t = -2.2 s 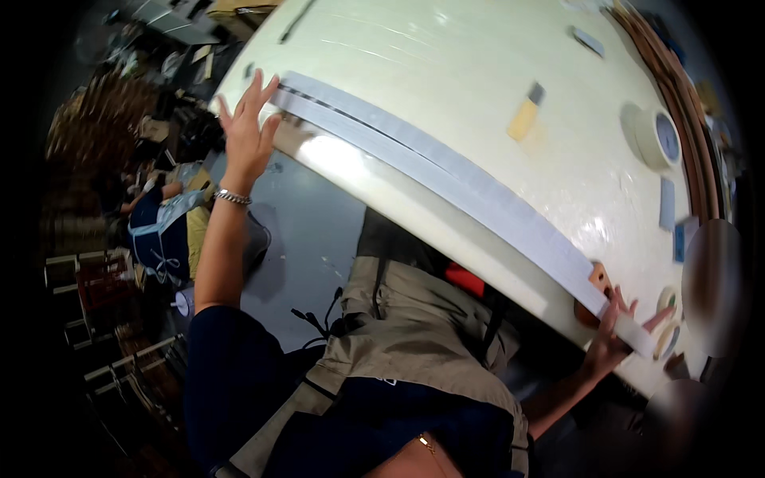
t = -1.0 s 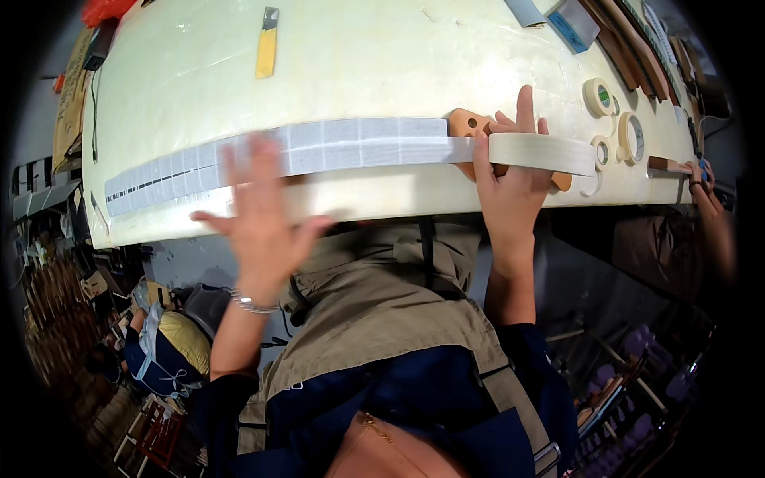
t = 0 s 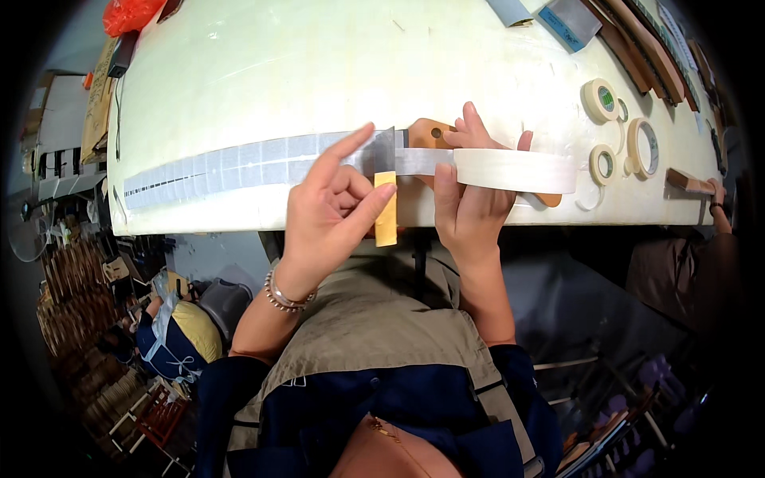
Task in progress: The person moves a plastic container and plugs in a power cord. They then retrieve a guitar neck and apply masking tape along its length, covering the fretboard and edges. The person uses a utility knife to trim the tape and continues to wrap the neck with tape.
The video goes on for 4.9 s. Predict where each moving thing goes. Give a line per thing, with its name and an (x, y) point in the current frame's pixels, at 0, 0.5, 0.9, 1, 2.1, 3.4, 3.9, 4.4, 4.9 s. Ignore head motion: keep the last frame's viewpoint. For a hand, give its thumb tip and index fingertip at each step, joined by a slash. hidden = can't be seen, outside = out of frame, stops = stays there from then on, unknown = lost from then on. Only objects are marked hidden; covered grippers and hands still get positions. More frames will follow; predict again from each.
wide masking tape roll: (514, 171) (515, 170) (448, 286) (463, 292) (531, 168) (527, 155) (502, 166) (486, 163) (482, 157)
yellow-handled utility knife: (385, 189) (395, 186) (398, 182) (397, 183) (280, 53) (280, 53) (280, 53) (288, 60) (259, 182)
left hand: (385, 187)/(367, 129) (397, 185)/(384, 135) (399, 182)/(386, 138) (392, 178)/(377, 131) (130, 199)/(131, 197) (133, 200)/(113, 187) (172, 208)/(146, 175) (277, 50)/(253, 77) (251, 179)/(235, 142)
right hand: (436, 156)/(474, 109) (436, 156)/(469, 112) (371, 269)/(375, 247) (376, 278)/(374, 267) (464, 130)/(473, 97) (458, 144)/(474, 110) (432, 138)/(444, 120) (419, 135)/(431, 112) (414, 137)/(431, 93)

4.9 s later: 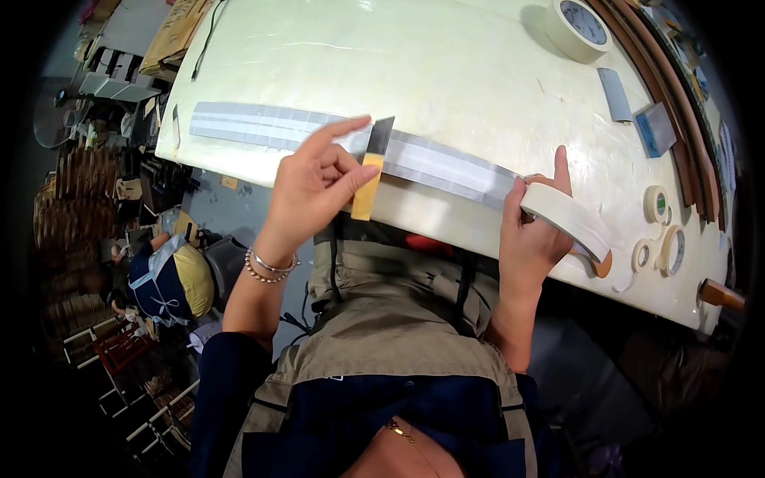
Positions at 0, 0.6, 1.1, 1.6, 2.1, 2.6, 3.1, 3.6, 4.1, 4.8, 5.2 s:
wooden guitar neck with taped fretboard: (406, 158) (406, 158) (406, 158) (402, 126) (355, 141) (363, 111) (378, 105) (453, 64) (433, 105) (391, 79) (280, 277)
wide masking tape roll: (565, 221) (537, 54) outside stops
yellow-handled utility knife: (372, 168) (327, 137) (256, 55) stops
left hand: (369, 163)/(361, 119) (324, 123)/(313, 87) (445, 171)/(430, 86) (225, 96)/(207, 74) (147, 108)/(175, 85) unknown
right hand: (523, 186)/(554, 157) (496, 122)/(517, 76) (513, 121)/(513, 64) (517, 202)/(531, 164) (467, 279)/(495, 275) (452, 297)/(454, 273) (442, 303)/(447, 286) (468, 294)/(468, 260) (484, 305)/(484, 297) (433, 282)/(439, 267) (451, 291)/(461, 292)

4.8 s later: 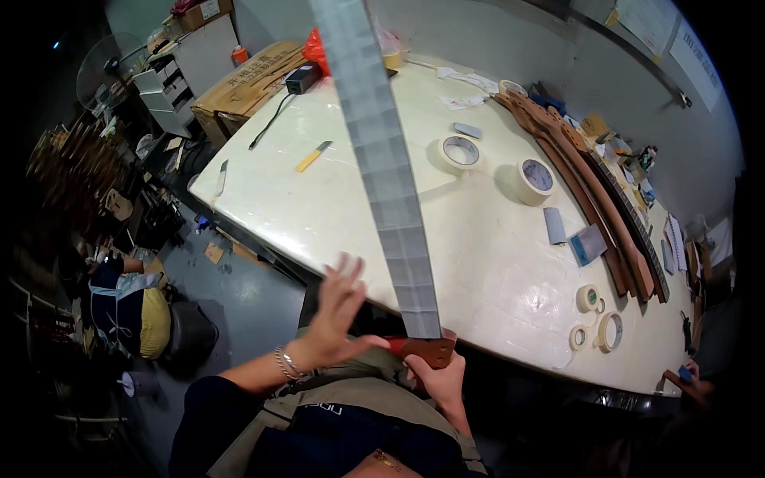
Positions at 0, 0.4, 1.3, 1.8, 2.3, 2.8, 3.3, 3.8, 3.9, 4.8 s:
wooden guitar neck with taped fretboard: (397, 209) (289, 331) (422, 296) (447, 295) (463, 292) (458, 291) (458, 291) (464, 280) (474, 290) (458, 290)
small, nearly empty thin tape roll: (600, 306) (600, 306) hidden hidden (615, 297) (537, 296) (546, 317) (566, 325) (565, 320) (542, 280)
left hand: (381, 332)/(368, 291) (253, 320)/(269, 308) (449, 312)/(465, 292) (448, 270)/(464, 252) (455, 281)/(467, 249) (436, 301)/(431, 288) (460, 326)/(454, 312) (488, 275)/(466, 203) (480, 269)/(469, 206) (446, 282)/(459, 218)
right hand: (408, 356)/(412, 348) (427, 350)/(437, 345) (394, 349)/(407, 335) (472, 356)/(471, 353) (609, 305)/(609, 305) (520, 317)/(505, 303) (475, 320)/(568, 291) (502, 324)/(599, 317) (501, 322)/(599, 312) (474, 288)/(575, 262)

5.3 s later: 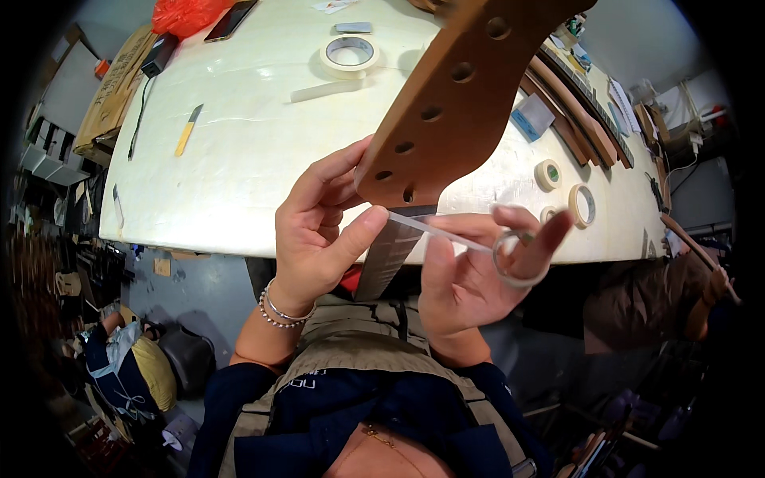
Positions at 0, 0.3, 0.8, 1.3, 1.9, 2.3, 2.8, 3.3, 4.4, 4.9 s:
yellow-handled utility knife: (189, 130) (189, 130) (189, 130) (189, 130) (231, 217) (404, 263) (405, 260) (400, 260) (260, 176) (260, 176)
small, nearly empty thin tape roll: (520, 257) (546, 223) (529, 211) (533, 215) (529, 214) (525, 215) (529, 218) (498, 383) (468, 155) (468, 155)
large narrow masking tape roll: (581, 206) (581, 206) (581, 206) (581, 206) (581, 206) (581, 206) (581, 206) (581, 206) (589, 187) (509, 262)
left hand: (380, 217)/(363, 141) (376, 219)/(358, 145) (387, 216)/(355, 138) (254, 132)/(263, 121) (224, 192)/(211, 177) (403, 250)/(390, 254) (404, 241)/(392, 249) (399, 238)/(385, 243) (299, 203)/(289, 191) (438, 286)/(419, 260)
right hand: (438, 237)/(558, 198) (499, 208)/(576, 185) (476, 197)/(551, 172) (490, 199)/(555, 182) (464, 200)/(550, 170) (449, 204)/(541, 164) (450, 208)/(544, 169) (449, 344)/(472, 325) (582, 213)/(604, 179) (450, 289)/(499, 256)

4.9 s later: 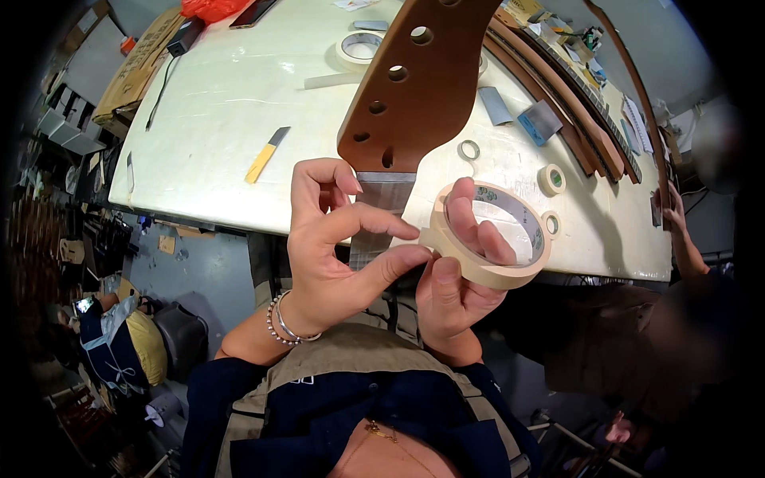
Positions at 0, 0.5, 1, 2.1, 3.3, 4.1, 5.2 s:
yellow-handled utility knife: (267, 155) (267, 155) (267, 155) (267, 155) (397, 233) (396, 237) (249, 131)
large narrow masking tape roll: (490, 234) (525, 219) (523, 211) (507, 204) (510, 211) (522, 221) (590, 225)
left hand: (420, 260)/(402, 232) (367, 205)/(353, 200) (372, 202)/(359, 201) (338, 170)/(350, 132) (391, 214)/(379, 218) (394, 212)/(379, 219) (301, 172)/(347, 147)
right hand: (431, 263)/(480, 227) (458, 181)/(489, 156) (455, 176)/(496, 140) (448, 177)/(478, 136) (443, 176)/(465, 130) (449, 181)/(475, 141) (469, 191)/(412, 173)

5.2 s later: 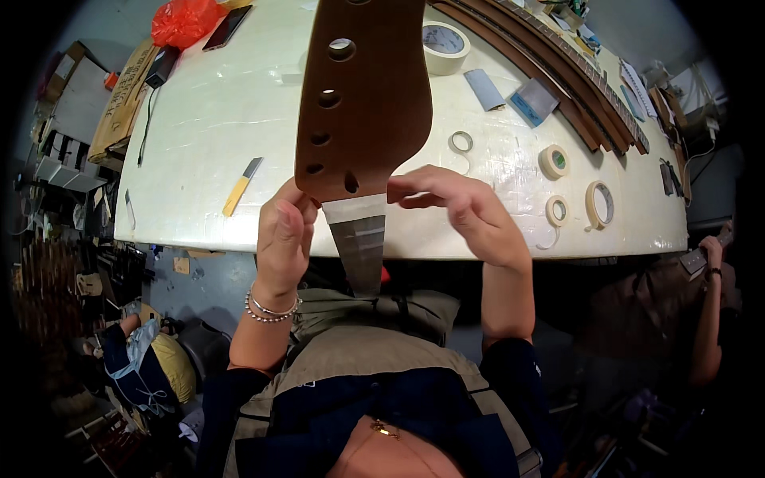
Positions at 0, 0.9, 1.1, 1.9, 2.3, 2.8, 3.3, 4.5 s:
wooden guitar neck with taped fretboard: (357, 225) (359, 228) (319, 218) (377, 211) (357, 218) (356, 208) (337, 210) (337, 210)
small cream tape roll: (557, 210) (557, 210) (557, 210) (557, 210) (564, 211) (573, 250) (410, 232) (583, 232)
left hand: (275, 206)/(325, 165) (254, 215)/(242, 193) (252, 198)/(240, 169) (223, 232)/(232, 210) (221, 223)/(230, 204) (253, 214)/(260, 199) (319, 233)/(303, 210) (202, 216)/(205, 219)
right hand: (455, 201)/(395, 184) (360, 257)/(361, 206) (324, 256)/(329, 220) (293, 234)/(307, 224) (553, 224)/(562, 214) (596, 282)/(573, 254) (376, 253)/(397, 213) (569, 231)/(591, 219)

